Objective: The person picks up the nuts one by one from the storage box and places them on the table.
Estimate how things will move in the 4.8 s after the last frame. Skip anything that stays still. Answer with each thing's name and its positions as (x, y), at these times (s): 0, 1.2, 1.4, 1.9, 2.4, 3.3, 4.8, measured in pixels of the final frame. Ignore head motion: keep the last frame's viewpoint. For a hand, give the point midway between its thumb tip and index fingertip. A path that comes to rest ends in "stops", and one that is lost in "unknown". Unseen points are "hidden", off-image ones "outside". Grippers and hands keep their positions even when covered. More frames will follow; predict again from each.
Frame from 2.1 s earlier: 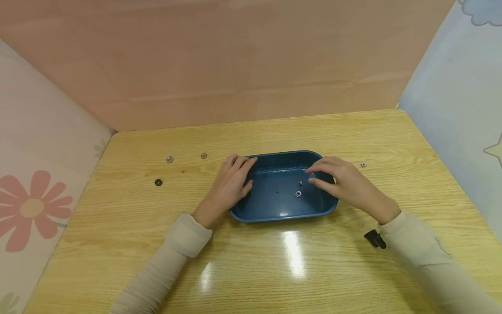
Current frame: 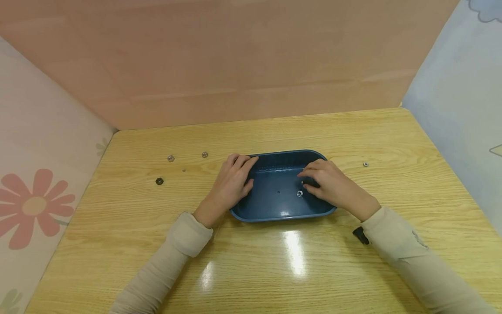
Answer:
small silver hex nut: (302, 182) (302, 182) (303, 184) (304, 186) (304, 185) (304, 181) (332, 165)
right hand: (307, 184) (307, 188) (308, 188) (309, 190) (309, 190) (306, 185) (336, 167)

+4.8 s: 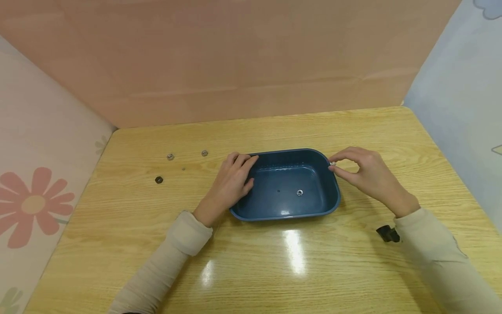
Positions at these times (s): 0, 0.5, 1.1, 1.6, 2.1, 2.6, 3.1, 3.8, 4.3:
small silver hex nut: (333, 164) (343, 162) (357, 156) (368, 152) (378, 152) (384, 157) (387, 158) stops
right hand: (336, 166) (347, 165) (361, 159) (373, 154) (383, 153) (388, 156) (393, 158) stops

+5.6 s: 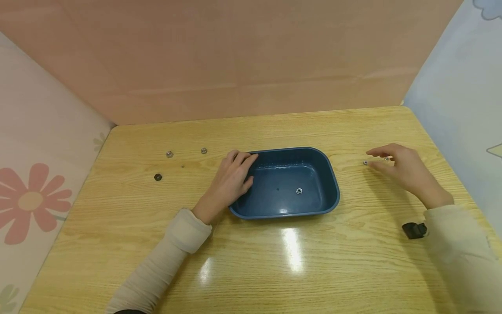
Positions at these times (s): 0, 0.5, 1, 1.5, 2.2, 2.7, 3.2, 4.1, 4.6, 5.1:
right hand: (375, 160) (356, 166) (342, 168) (326, 173) (308, 182) (302, 188) stops

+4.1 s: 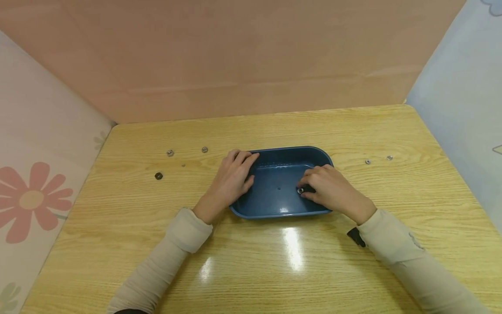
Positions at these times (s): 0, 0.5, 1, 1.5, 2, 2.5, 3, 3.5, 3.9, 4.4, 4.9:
silver hex nut: (300, 190) (300, 190) (299, 187) (301, 183) (319, 172) (336, 170) (348, 170) (359, 172) (367, 175) (376, 177) (380, 180)
right hand: (305, 194) (305, 194) (303, 191) (306, 187) (324, 176) (342, 173) (354, 174) (366, 176) (375, 178) (382, 179) (386, 183)

